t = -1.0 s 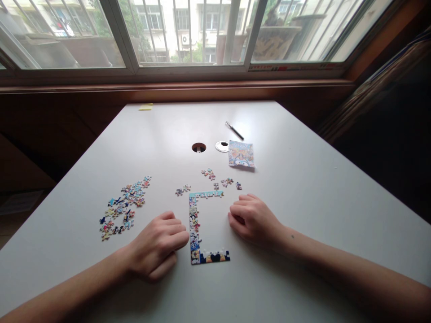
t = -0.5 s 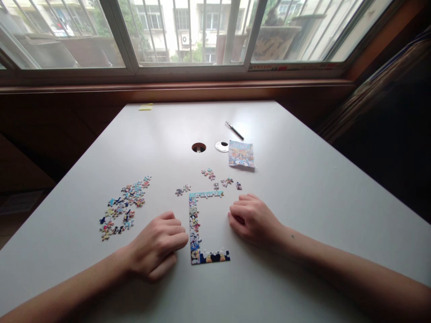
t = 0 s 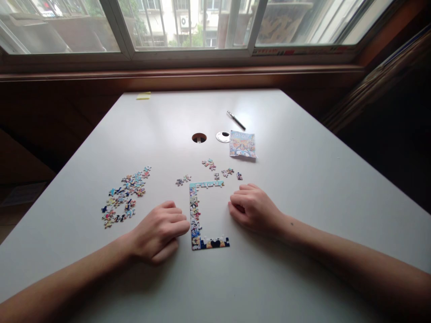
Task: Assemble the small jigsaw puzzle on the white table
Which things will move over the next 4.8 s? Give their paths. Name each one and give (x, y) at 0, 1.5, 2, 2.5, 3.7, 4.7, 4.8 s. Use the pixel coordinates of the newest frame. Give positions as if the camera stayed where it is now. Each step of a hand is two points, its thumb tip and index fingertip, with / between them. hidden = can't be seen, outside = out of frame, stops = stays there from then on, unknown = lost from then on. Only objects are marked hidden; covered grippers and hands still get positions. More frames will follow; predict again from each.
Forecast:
dark purple corner puzzle piece: (239, 176) (238, 176) (236, 213) (232, 241) stops
left hand: (176, 241)/(172, 238) (175, 241)/(176, 239) (179, 245)/(189, 242) (192, 266)/(213, 252) (191, 258)/(212, 238) (184, 233)/(189, 239) (184, 234)/(187, 240)
right hand: (233, 205)/(245, 213) (237, 176)/(241, 178) (241, 212)/(237, 213) (235, 241)/(237, 242) (233, 198)/(233, 201) (235, 169)/(229, 166) (228, 162)/(223, 162)

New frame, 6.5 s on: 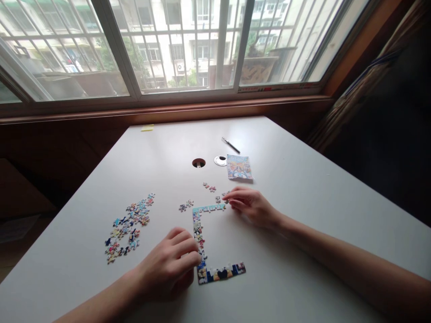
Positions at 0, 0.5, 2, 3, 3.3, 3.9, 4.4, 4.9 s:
light blue and yellow puzzle piece: (227, 201) (223, 210) stops
right hand: (231, 204)/(224, 202) (228, 212)/(225, 214) (229, 215)/(225, 219) (238, 197)/(231, 190) (237, 197)/(230, 190) unknown

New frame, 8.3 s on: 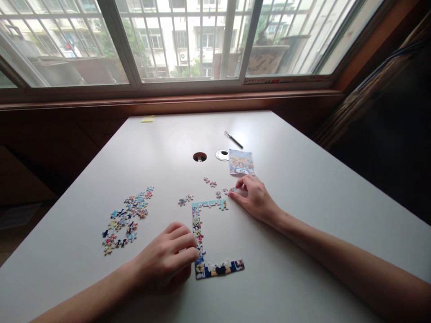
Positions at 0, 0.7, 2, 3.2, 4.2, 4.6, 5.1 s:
left hand: (188, 258)/(194, 265) (189, 259)/(194, 264) (188, 259)/(193, 265) (181, 277)/(177, 271) (179, 278)/(178, 271) stops

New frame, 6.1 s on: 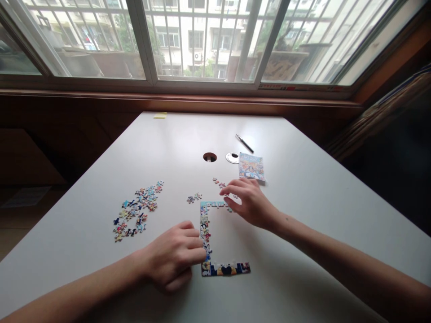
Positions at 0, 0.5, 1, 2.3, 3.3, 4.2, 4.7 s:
greenish multicolored puzzle piece: (198, 196) (195, 195) (237, 209) (234, 213) stops
left hand: (185, 273)/(189, 265) (186, 273)/(189, 267) (183, 274)/(189, 264) (195, 261)/(200, 257) (207, 262)/(211, 217) unknown
right hand: (225, 196)/(220, 197) (202, 190)/(198, 191) (242, 212)/(238, 207) (239, 217)/(234, 218) stops

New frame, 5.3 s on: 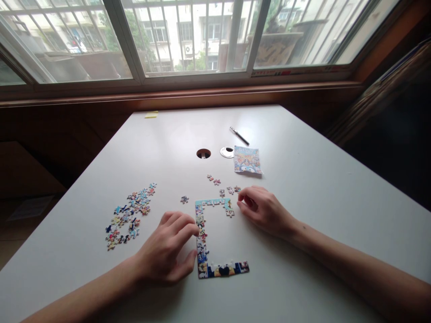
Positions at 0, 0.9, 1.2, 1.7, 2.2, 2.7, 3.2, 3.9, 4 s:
left hand: (192, 250)/(200, 237) (196, 251)/(204, 219) (195, 253)/(204, 220) (195, 253)/(204, 219) (195, 252)/(205, 221) (195, 253)/(205, 221) (192, 249)/(203, 225) stops
right hand: (241, 202)/(241, 204) (235, 212)/(230, 201) (237, 209)/(230, 203) (237, 208)/(231, 202) (236, 211)/(231, 203) (236, 211)/(230, 202) (239, 206)/(242, 207) (243, 206)/(247, 210) (245, 206)/(250, 210)

